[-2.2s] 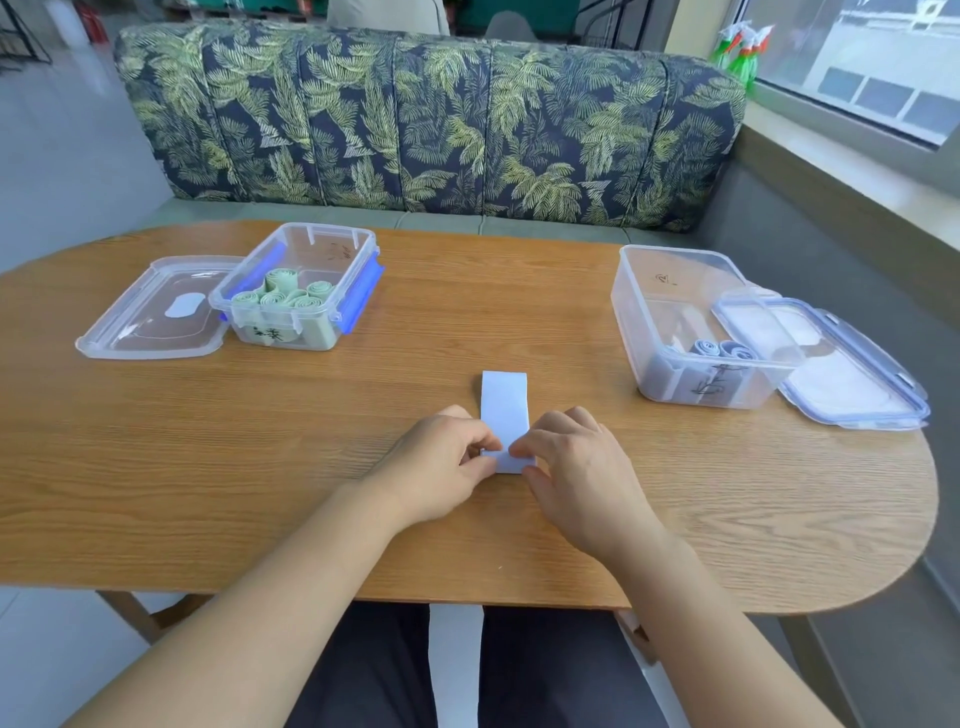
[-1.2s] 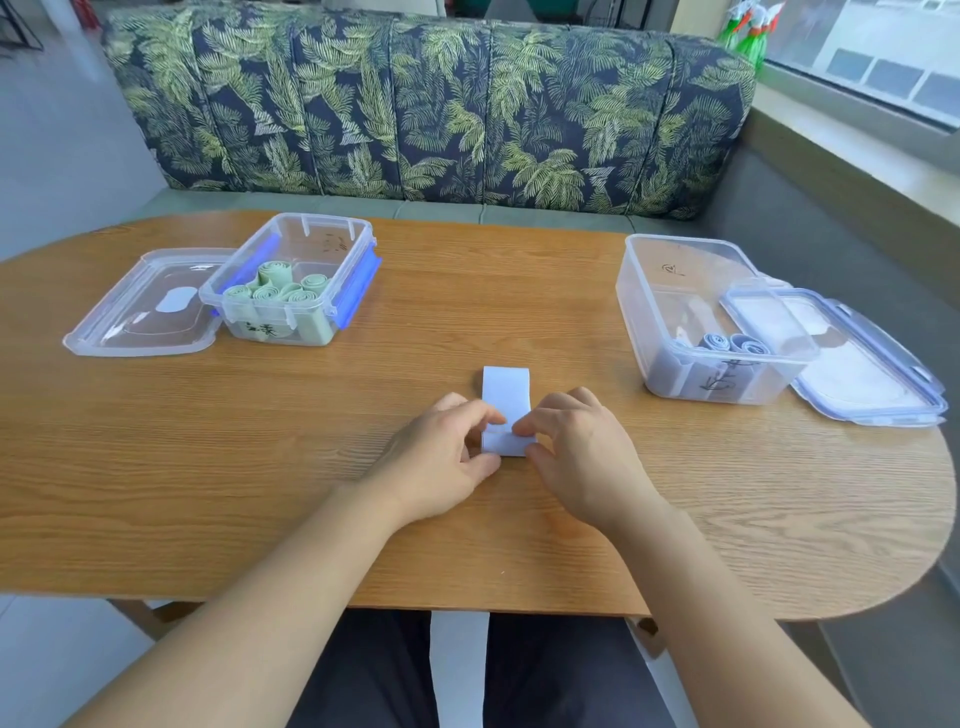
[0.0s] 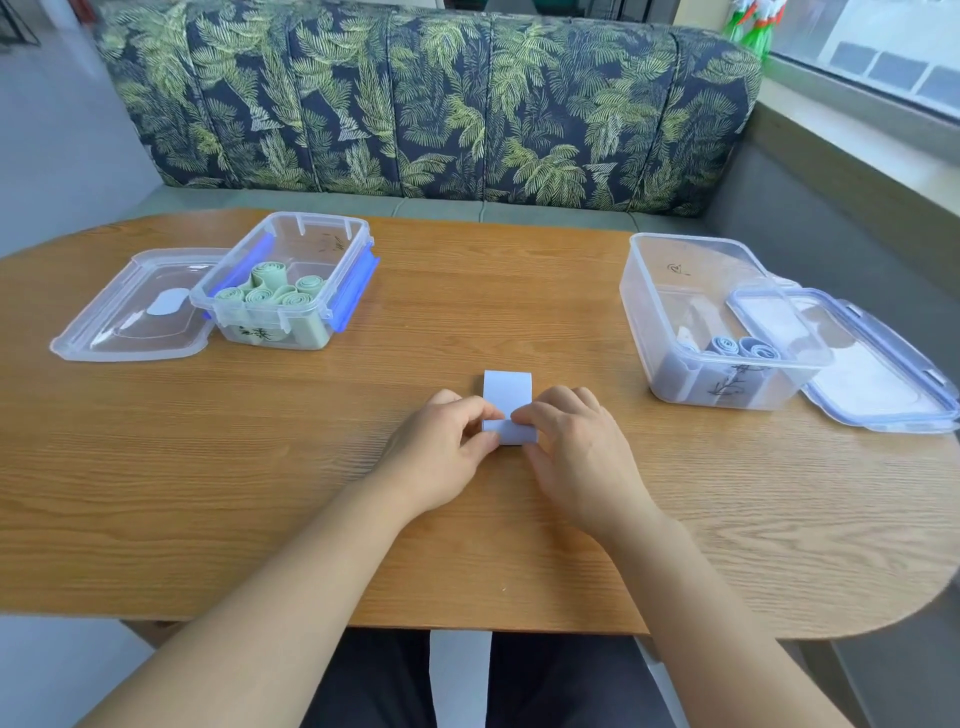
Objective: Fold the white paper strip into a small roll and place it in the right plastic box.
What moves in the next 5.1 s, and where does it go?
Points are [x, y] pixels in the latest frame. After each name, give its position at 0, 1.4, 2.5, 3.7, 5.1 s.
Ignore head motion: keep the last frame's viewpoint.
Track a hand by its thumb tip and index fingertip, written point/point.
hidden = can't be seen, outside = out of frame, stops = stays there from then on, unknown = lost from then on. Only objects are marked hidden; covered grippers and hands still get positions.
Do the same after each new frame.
white paper strip: [509, 408] [507, 394] [510, 400] [525, 415] [526, 398]
left hand: [496, 430]/[502, 416] [487, 408]/[496, 387] [499, 417]/[494, 392] [507, 433]/[512, 402] [520, 406]/[526, 373]
right hand: [536, 443]/[517, 422] [525, 390]/[511, 383] [520, 401]/[514, 384] [561, 426]/[539, 411] [556, 399]/[533, 377]

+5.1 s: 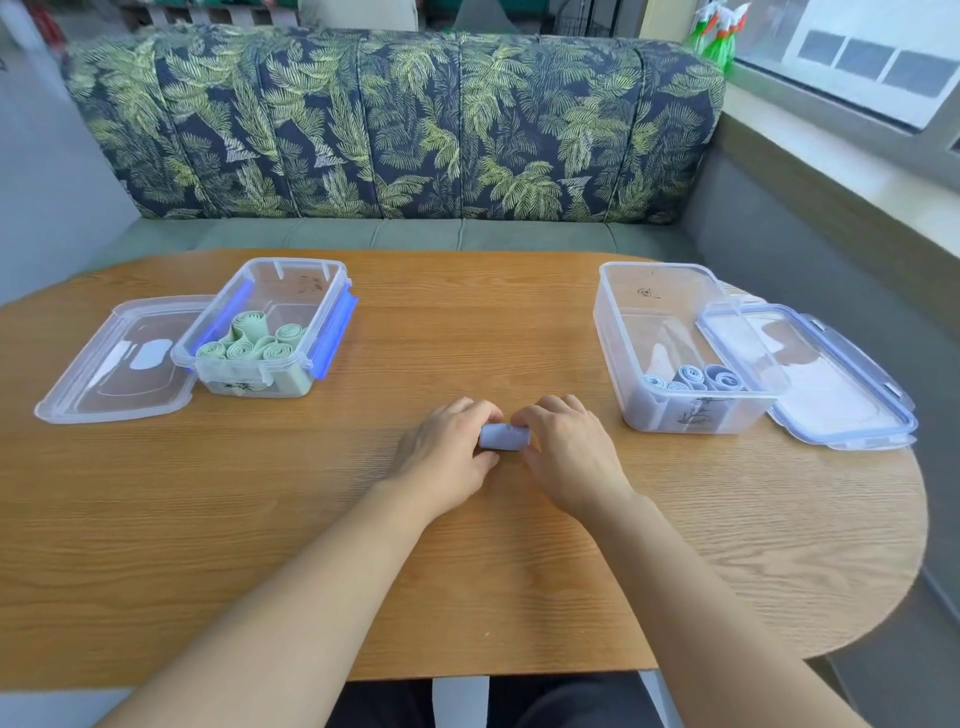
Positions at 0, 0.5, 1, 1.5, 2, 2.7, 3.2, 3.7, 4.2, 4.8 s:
white paper strip: [504, 437] [506, 440] [524, 450] [610, 433] [680, 407] [738, 345] [731, 362] [740, 369] [741, 376] [744, 377]
left hand: [498, 445]/[503, 413] [502, 438]/[506, 415] [525, 459]/[528, 457] [614, 458]/[619, 440] [672, 426]/[667, 394] [571, 435]/[540, 397] [583, 430]/[548, 399] stops
right hand: [533, 436]/[511, 415] [529, 435]/[508, 418] [536, 452]/[528, 425] [620, 438]/[630, 432] [696, 379]/[694, 404] [725, 355]/[737, 327] [717, 363]/[713, 346] [725, 367]/[727, 353] [745, 358]/[729, 355] [740, 356]/[725, 356]

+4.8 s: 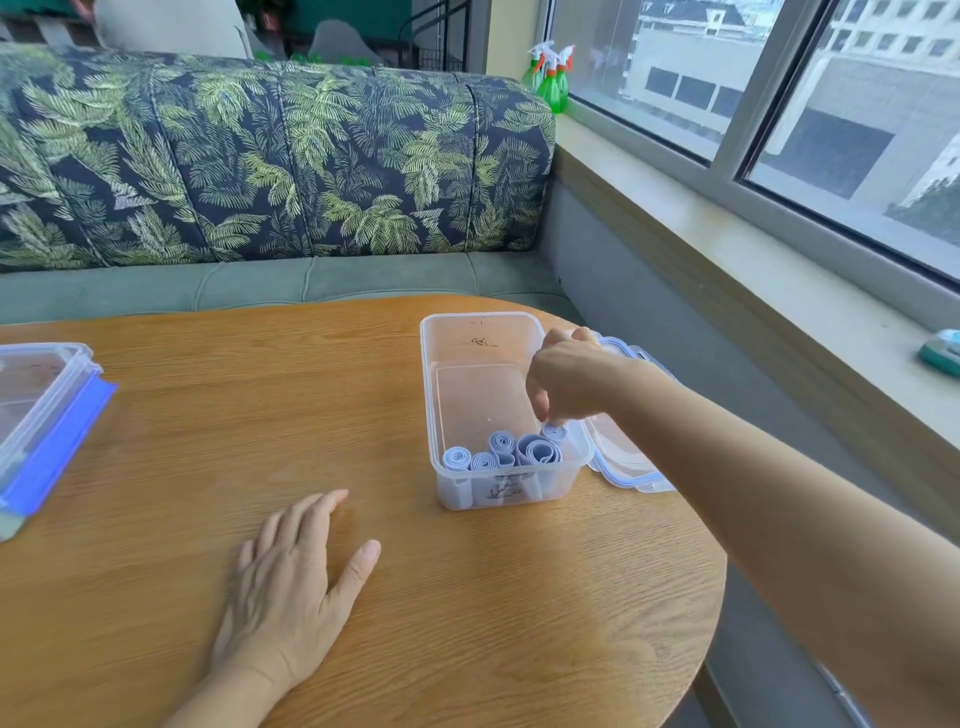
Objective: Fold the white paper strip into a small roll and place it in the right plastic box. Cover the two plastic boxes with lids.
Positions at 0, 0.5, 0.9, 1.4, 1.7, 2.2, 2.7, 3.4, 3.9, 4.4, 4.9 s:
clear lid with blue seal and clip flaps: [619, 422] [619, 422] [619, 422] [619, 422] [619, 422] [637, 429] [642, 408] [662, 350] [483, 223] [287, 266] [400, 374]
left hand: [372, 538]/[346, 491] [372, 540]/[347, 487] [368, 538]/[347, 488] [350, 538]/[345, 489] [353, 531]/[348, 501] [427, 536]/[437, 496] [526, 433]/[544, 411] [522, 415]/[540, 388] [405, 336]/[433, 380] [206, 353]/[219, 335] [236, 390]/[252, 416]
right hand: [549, 410]/[537, 410] [551, 409]/[533, 410] [568, 366]/[581, 376] [620, 463]/[616, 445] [613, 493]/[603, 488] [628, 493]/[613, 490] [637, 460]/[634, 472] [653, 316]/[701, 326] [513, 134]/[540, 136] [455, 286]/[415, 296] [531, 345]/[522, 360]

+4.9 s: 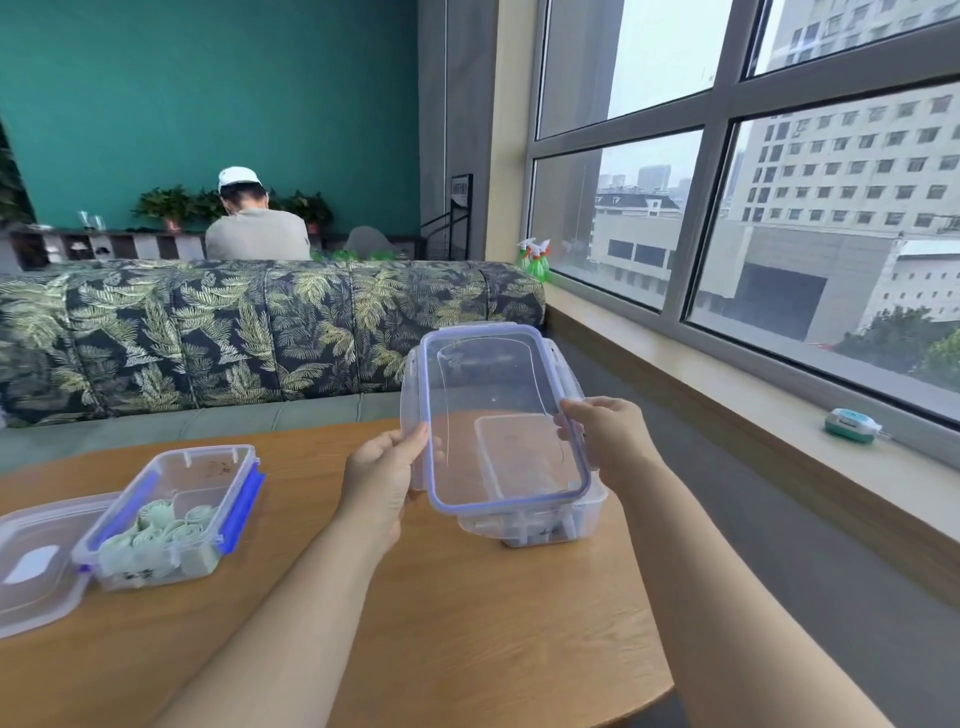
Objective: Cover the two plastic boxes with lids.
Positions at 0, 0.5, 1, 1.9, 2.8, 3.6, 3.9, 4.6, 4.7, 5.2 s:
clear lid with blue seal and clip flaps: [498, 423] [544, 438] [541, 450] [538, 460] [538, 459] [538, 460] [534, 458] stops
left hand: [428, 427]/[435, 440] [488, 439]/[477, 449] [490, 447]/[486, 455] [486, 453]/[484, 456] [489, 450]/[489, 456] [487, 448]/[480, 462] [518, 457]/[491, 418] [571, 495]/[553, 458] stops
right hand: [563, 406]/[559, 414] [601, 422]/[606, 437] [582, 436]/[594, 445] [575, 447]/[583, 460] [577, 446]/[586, 463] [579, 447]/[586, 462] [577, 444]/[585, 459] [581, 440]/[591, 440] [581, 441]/[580, 443] [572, 441]/[578, 455]

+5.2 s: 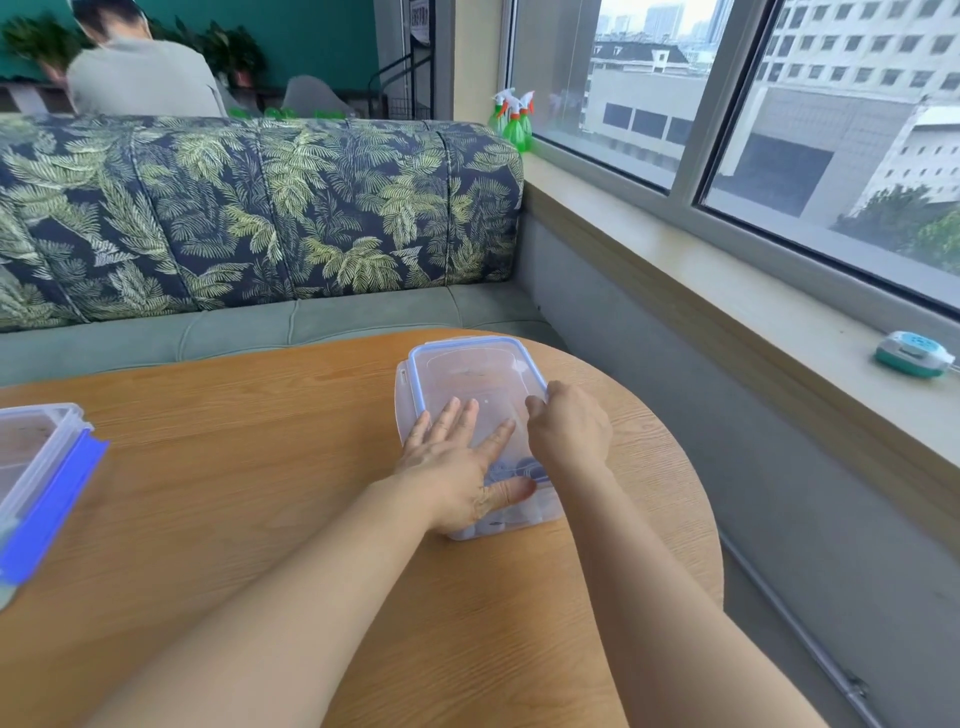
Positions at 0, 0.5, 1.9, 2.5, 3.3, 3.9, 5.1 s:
left hand: [533, 483]/[512, 415] [534, 484]/[512, 416] [456, 412]/[418, 378] [453, 415]/[408, 389] [468, 422]/[429, 388] [484, 431]/[464, 393] [478, 447]/[476, 410]
right hand: [542, 390]/[550, 407] [541, 401]/[543, 415] [518, 380]/[527, 379] [517, 380]/[528, 391] [515, 381]/[528, 393] [512, 382]/[525, 397] [513, 521]/[517, 442]

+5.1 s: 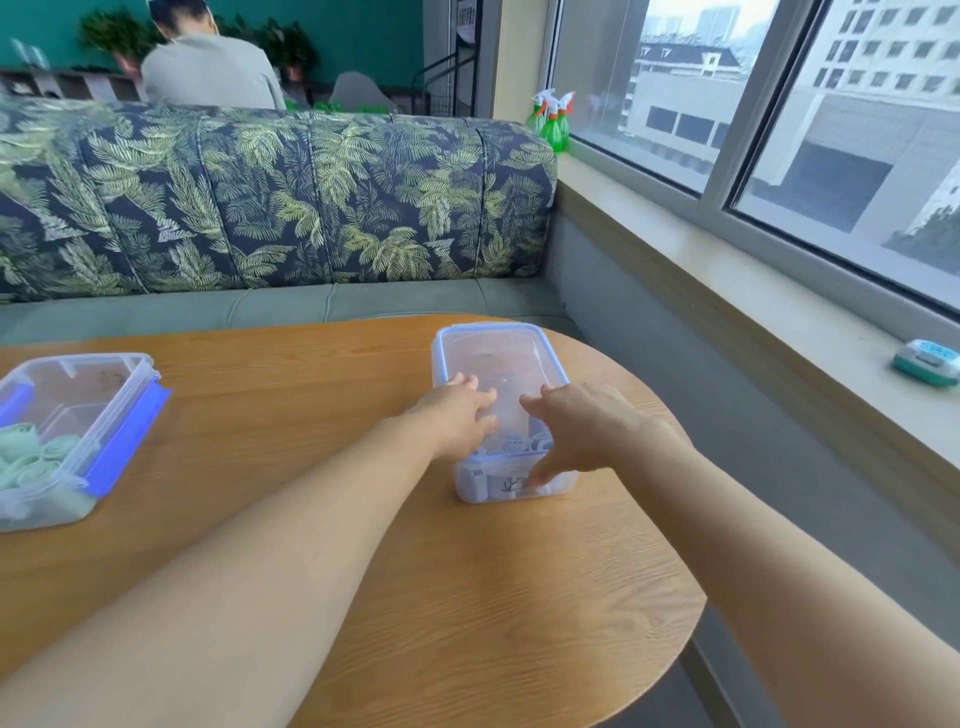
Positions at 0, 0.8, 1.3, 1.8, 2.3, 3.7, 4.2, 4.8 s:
clear lid with blue seal and clip flaps: [502, 390] [513, 414] [511, 415] [509, 409] [536, 375] stops
left hand: [493, 414]/[494, 382] [488, 395]/[499, 379] [487, 400]/[497, 382] [482, 391]/[489, 367] [362, 396]/[371, 368] outside outside outside
right hand: [521, 481]/[530, 413] [466, 324]/[483, 340] [464, 323]/[479, 332] [475, 320]/[487, 330] [386, 366]/[394, 353] [88, 437]/[95, 422] [30, 426]/[45, 401] outside

